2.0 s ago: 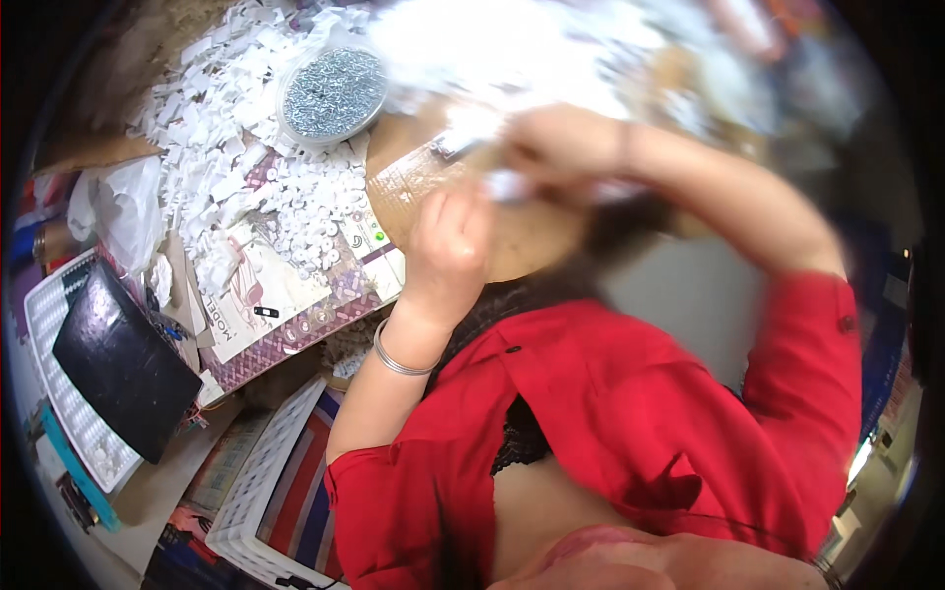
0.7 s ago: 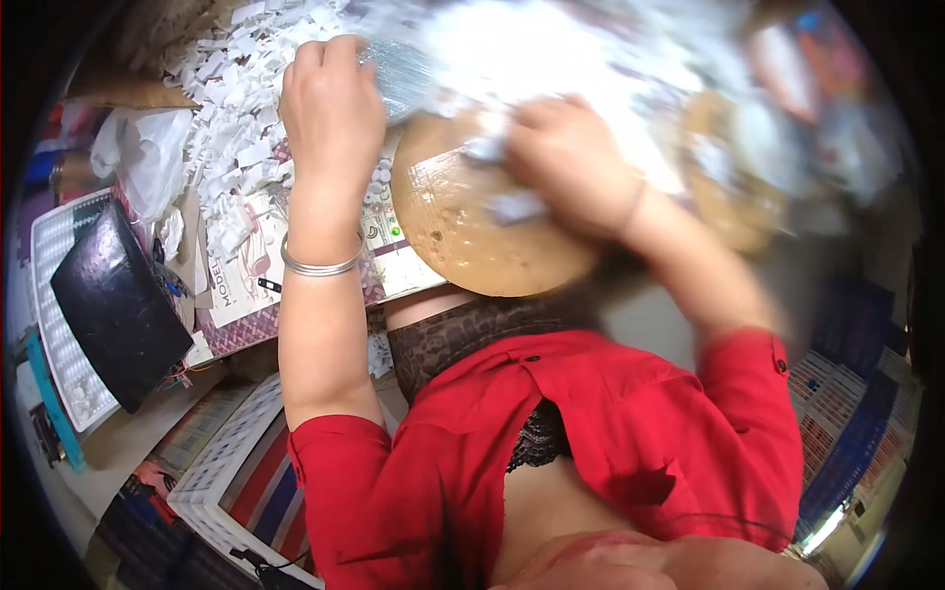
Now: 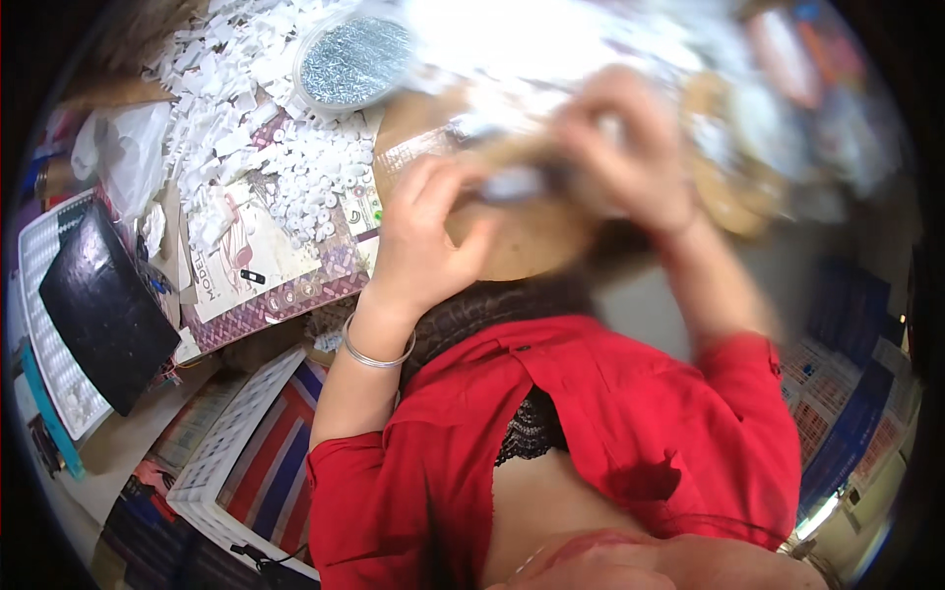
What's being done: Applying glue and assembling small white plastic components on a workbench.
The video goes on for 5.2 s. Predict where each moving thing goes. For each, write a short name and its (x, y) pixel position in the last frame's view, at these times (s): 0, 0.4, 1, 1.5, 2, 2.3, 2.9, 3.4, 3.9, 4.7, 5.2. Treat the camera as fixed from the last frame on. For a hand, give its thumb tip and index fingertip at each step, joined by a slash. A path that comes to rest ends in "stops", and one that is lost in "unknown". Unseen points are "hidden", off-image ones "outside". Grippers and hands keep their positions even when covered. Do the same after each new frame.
orange electric screwdriver: hidden outside (695, 40) (706, 42) (688, 34) (689, 35) (720, 21) hidden hidden outside hidden
small white plastic gearbox: (509, 184) (509, 184) (509, 184) (509, 184) (498, 157) (493, 152) (433, 222) hidden hidden hidden hidden
small white plastic gearbox: (475, 127) (475, 127) (497, 119) (504, 122) (495, 134) (490, 131) (431, 204) hidden hidden hidden hidden
left hand: (485, 203)/(479, 172) (325, 79)/(322, 75) (479, 148)/(486, 125) (506, 156)/(492, 130) (496, 169)/(485, 116) (496, 168)/(485, 117) (455, 239)/(433, 189) (248, 222)/(229, 203) (256, 212)/(244, 203) (475, 167)/(467, 142) (483, 150)/(474, 147)

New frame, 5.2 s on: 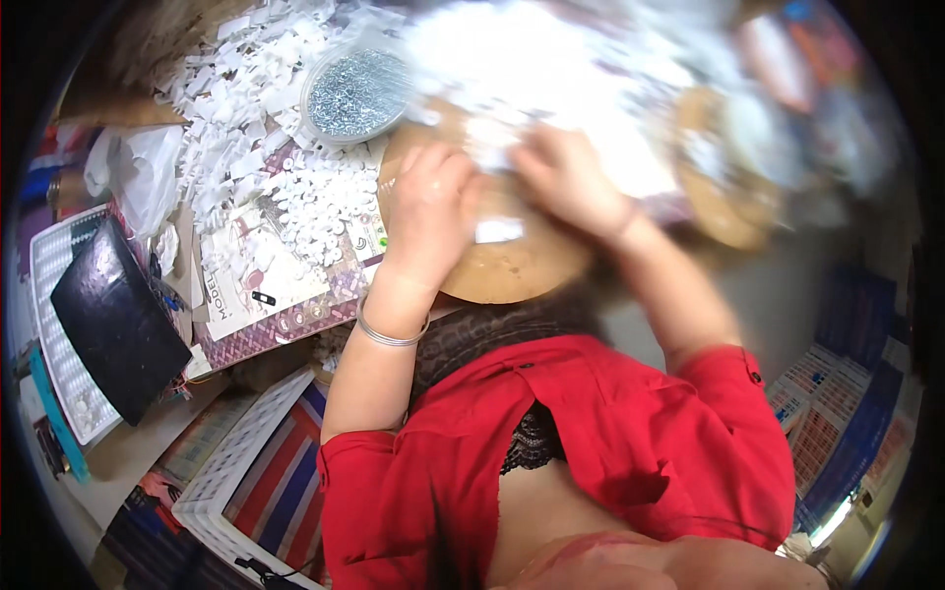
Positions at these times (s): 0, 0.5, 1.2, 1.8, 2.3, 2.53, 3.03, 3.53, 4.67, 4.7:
small white plastic gearbox: (499, 230) (499, 225) (496, 212) (500, 217) (500, 217) (500, 217) (500, 217) (497, 210) hidden hidden
small white plastic gearbox: (492, 153) (492, 153) (492, 153) (492, 167) (486, 169) (484, 169) (471, 167) stops
left hand: (482, 176)/(472, 174) (495, 218)/(481, 194) (490, 218)/(478, 196) (480, 184)/(470, 162) (476, 186)/(469, 165) (480, 185)/(473, 164) (493, 226)/(480, 196) (493, 223)/(482, 202) (362, 203)/(360, 199) (361, 200)/(360, 198)
right hand: (509, 152)/(521, 166) (525, 126)/(529, 120) (582, 162)/(585, 155) (618, 88)/(618, 82) (526, 139)/(523, 130) (491, 145)/(498, 140) (564, 121)/(563, 113) (504, 176)/(522, 175) (392, 175)/(388, 167) (394, 171)/(391, 164)

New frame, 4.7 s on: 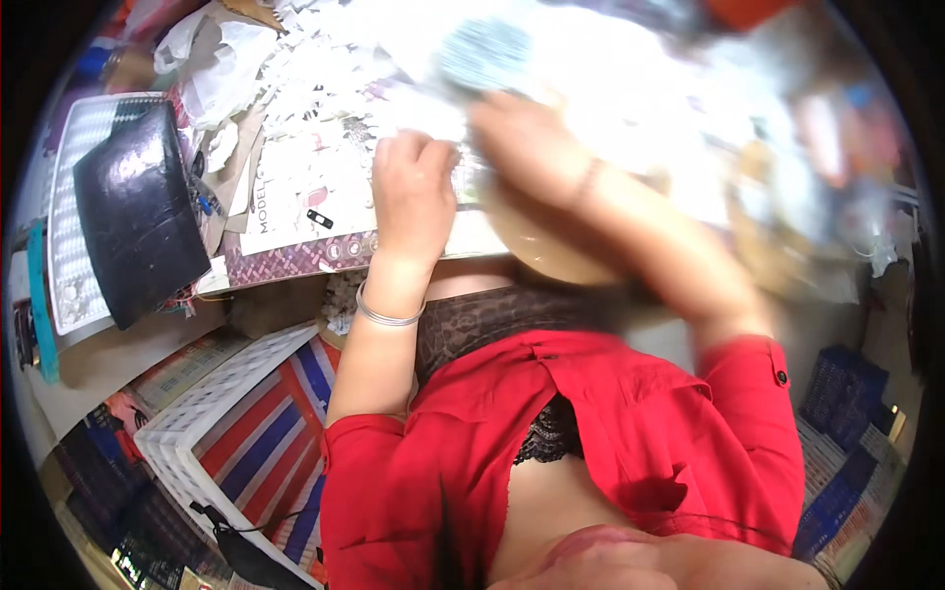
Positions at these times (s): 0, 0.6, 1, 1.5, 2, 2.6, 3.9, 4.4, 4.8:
small white plastic gearbox: (558, 155) (558, 155) (558, 155) (558, 155) (558, 155) (558, 155) (571, 156) (577, 151) (584, 154)
left hand: (451, 153)/(451, 150) (509, 176)/(520, 157) (532, 177)/(562, 155) (532, 180)/(561, 158) (585, 199)/(587, 165) (567, 211)/(564, 195) (557, 169)/(565, 128) (553, 167)/(562, 146) (547, 174)/(564, 162)
right hand: (487, 137)/(486, 129) (598, 141)/(598, 131) (599, 162)/(589, 146) (589, 151)/(586, 138) (591, 186)/(589, 179) (590, 192)/(593, 182) (647, 27)/(644, 14) (604, 137)/(614, 127) (614, 166)/(616, 149)

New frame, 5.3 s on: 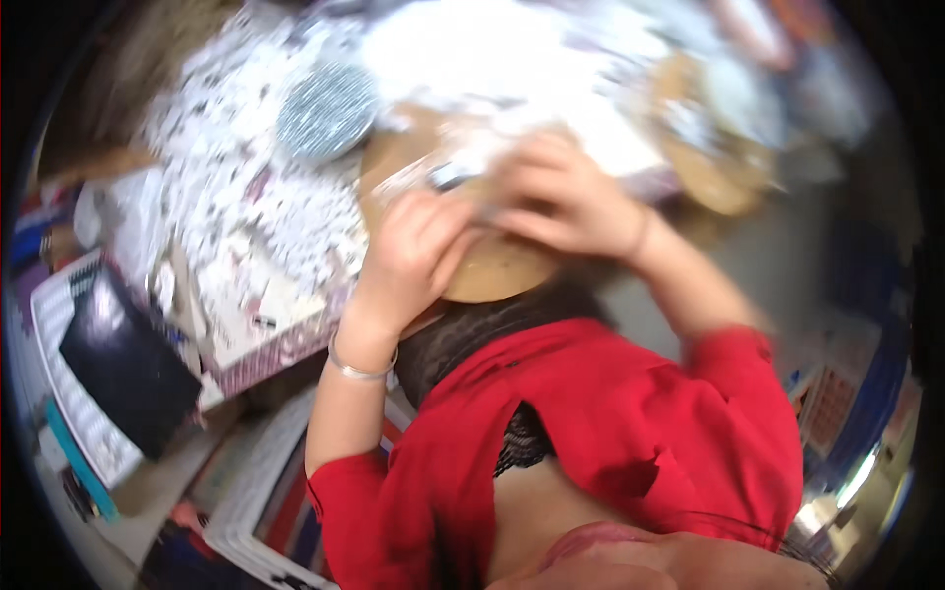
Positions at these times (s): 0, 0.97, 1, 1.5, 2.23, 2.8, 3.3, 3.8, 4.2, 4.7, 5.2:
thin blue glue brush: hidden (714, 141) (689, 140) (596, 163) (753, 152) hidden hidden (770, 137) hidden hidden hidden
small white plastic gearbox: (455, 171) (455, 171) (455, 171) (455, 171) (455, 171) (459, 169) (461, 168) (450, 161) (447, 148) (437, 166) (437, 166)
left hand: (467, 233)/(468, 213) (473, 232)/(471, 220) (476, 231)/(475, 218) (459, 221)/(462, 210) (449, 231)/(447, 220) (430, 148)/(420, 122) (450, 186)/(445, 164) (436, 181)/(428, 157) (446, 165)/(423, 129) (465, 227)/(454, 190) (468, 219)/(470, 191)
right hand: (504, 217)/(502, 199) (746, 146)/(738, 136) (718, 136)/(710, 126) (630, 148)/(620, 135) (701, 89)/(705, 61) (459, 153)/(440, 114) (482, 171)/(471, 146) (540, 82)/(530, 63) (563, 70)/(551, 47) (502, 201)/(492, 173) (493, 203)/(491, 178)

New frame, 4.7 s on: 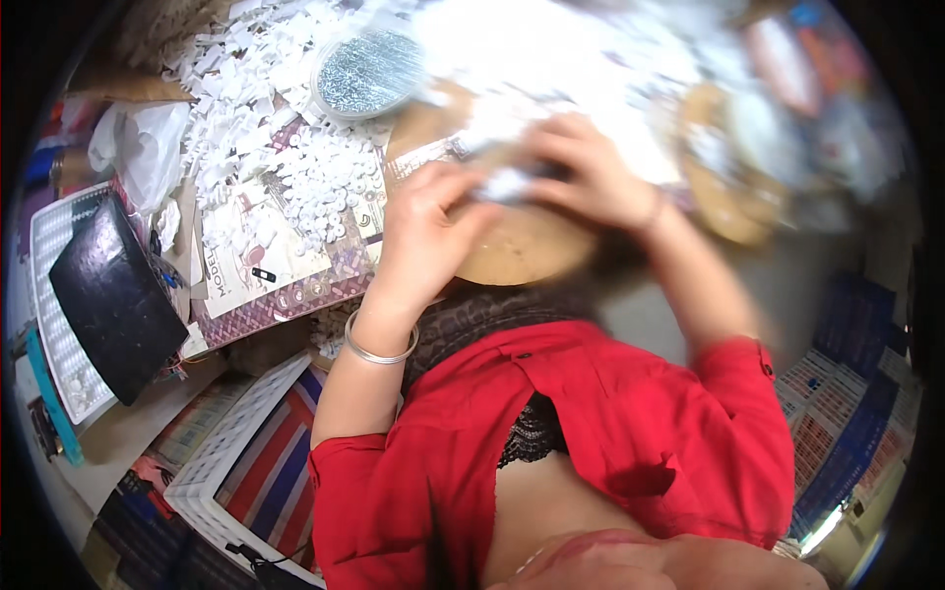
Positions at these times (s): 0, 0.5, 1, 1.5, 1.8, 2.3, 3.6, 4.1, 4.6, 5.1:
orange electric screwdriver: hidden hidden hidden hidden outside hidden hidden (662, 29) (679, 41) (668, 56)
small white plastic gearbox: (502, 186) (509, 188) (514, 187) (488, 191) (488, 191) (488, 191) (486, 161) (485, 159) (486, 167) (462, 197)
small white plastic gearbox: (475, 142) (475, 142) (475, 142) (475, 142) hidden hidden (487, 142) (485, 137) (489, 141) (463, 170)
left hand: (487, 210)/(483, 172) (492, 203)/(499, 175) (499, 203)/(502, 175) (412, 135)/(407, 115) (350, 61)/(337, 64) (460, 154)/(459, 147) (494, 182)/(472, 126) (498, 179)/(480, 138) (491, 182)/(470, 142) (470, 206)/(452, 165)
right hand: (528, 191)/(523, 162) (517, 193)/(520, 169) (533, 193)/(532, 176) (509, 118)/(504, 106) (379, 66)/(389, 57) (422, 55)/(417, 38) unknown

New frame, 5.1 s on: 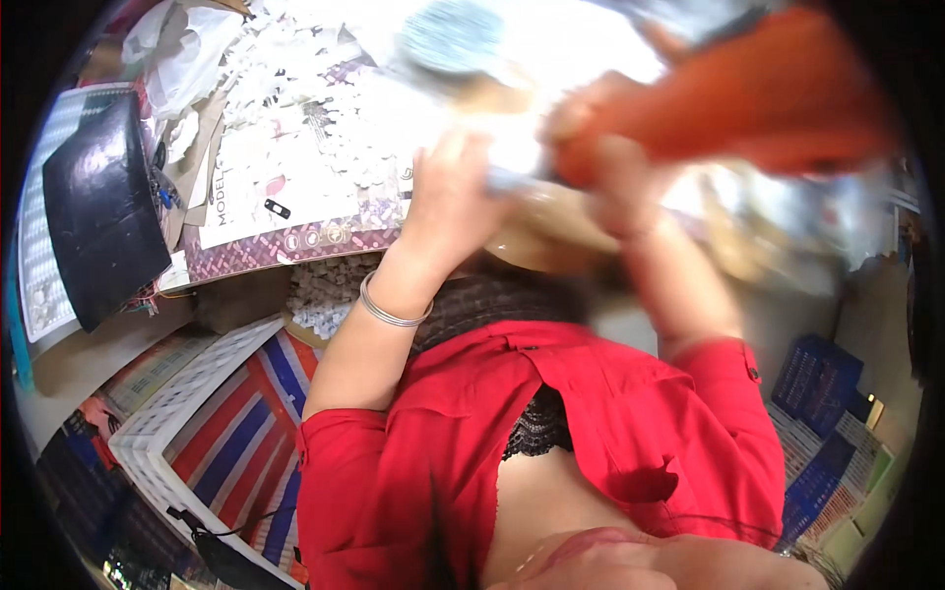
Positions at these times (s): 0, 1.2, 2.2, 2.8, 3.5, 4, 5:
orange electric screwdriver: (723, 103) outside hidden hidden hidden outside hidden
left hand: (508, 191)/(505, 146) (269, 184)/(262, 173) (509, 150)/(503, 132) (505, 150)/(503, 123) (521, 191)/(532, 161) (513, 152)/(510, 128) (527, 152)/(529, 129)
right hand: (571, 135)/(586, 96) (745, 20)/outside (515, 89)/(522, 83) (524, 104)/(533, 107) (552, 167)/(559, 181) (667, 142)/(670, 135) (565, 142)/(557, 128)

